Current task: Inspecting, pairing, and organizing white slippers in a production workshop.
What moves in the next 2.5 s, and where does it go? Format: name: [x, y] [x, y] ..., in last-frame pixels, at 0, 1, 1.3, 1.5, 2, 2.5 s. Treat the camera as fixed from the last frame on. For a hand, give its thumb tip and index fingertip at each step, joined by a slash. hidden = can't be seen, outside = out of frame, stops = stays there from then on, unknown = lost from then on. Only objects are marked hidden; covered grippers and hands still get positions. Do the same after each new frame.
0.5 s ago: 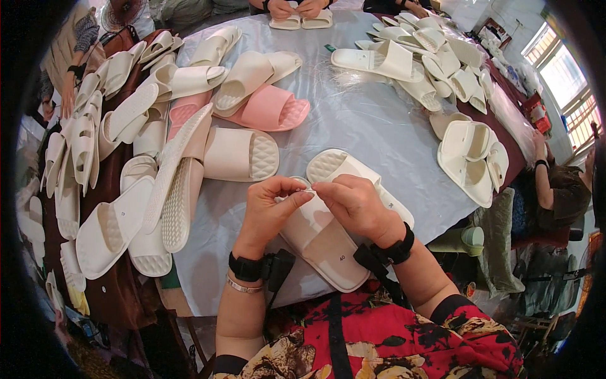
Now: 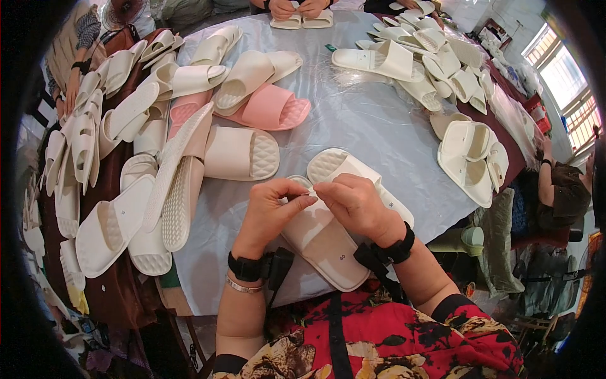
left hand: [312, 198]/[308, 194] [315, 193]/[311, 198] [310, 196]/[309, 192] [305, 193]/[304, 189] [280, 171]/[279, 170] [265, 165]/[265, 165]
right hand: [326, 199]/[318, 190] [324, 201]/[319, 194] [322, 197]/[319, 191] [323, 197]/[320, 191] [366, 210]/[373, 208] [369, 224]/[372, 215]

